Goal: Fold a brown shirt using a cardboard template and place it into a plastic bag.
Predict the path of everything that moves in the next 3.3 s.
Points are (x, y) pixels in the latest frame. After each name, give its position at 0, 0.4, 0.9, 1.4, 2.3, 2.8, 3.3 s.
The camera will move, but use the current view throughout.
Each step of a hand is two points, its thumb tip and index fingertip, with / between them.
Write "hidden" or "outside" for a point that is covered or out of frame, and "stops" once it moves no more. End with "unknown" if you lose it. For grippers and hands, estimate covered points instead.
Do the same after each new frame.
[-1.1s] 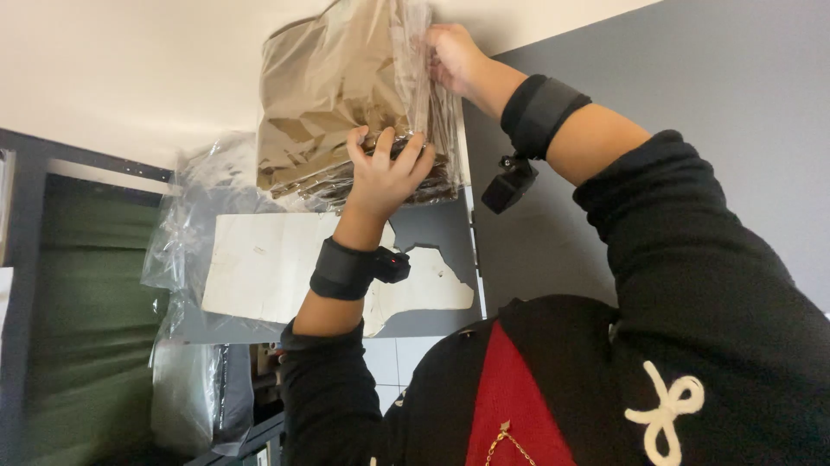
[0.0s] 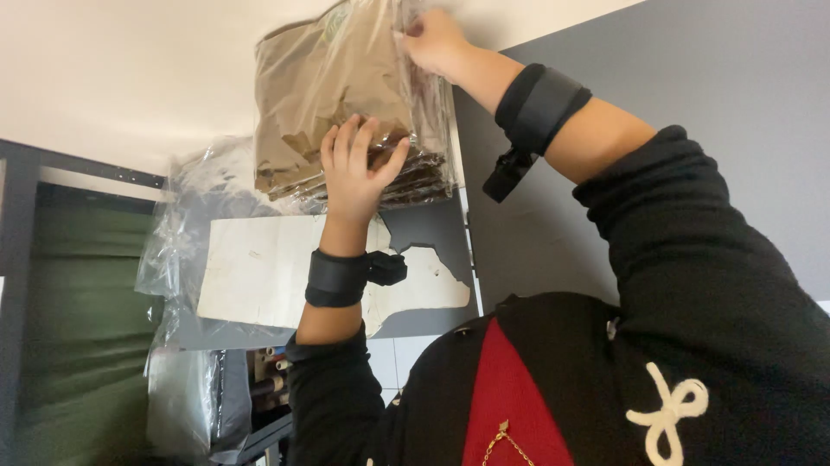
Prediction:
brown shirt in clear plastic bag: (337, 91) (340, 98) (338, 104) (336, 104) (339, 106) (332, 126) (322, 107)
left hand: (387, 154)/(408, 139) (392, 148)/(399, 152) (382, 151)/(387, 132) (403, 159)/(401, 154) (421, 173)/(418, 168) (429, 180)/(427, 170) (399, 226)/(400, 196)
right hand: (403, 40)/(410, 31) (395, 43)/(396, 41) (367, 37)/(358, 38) (387, 12)/(383, 31) unknown

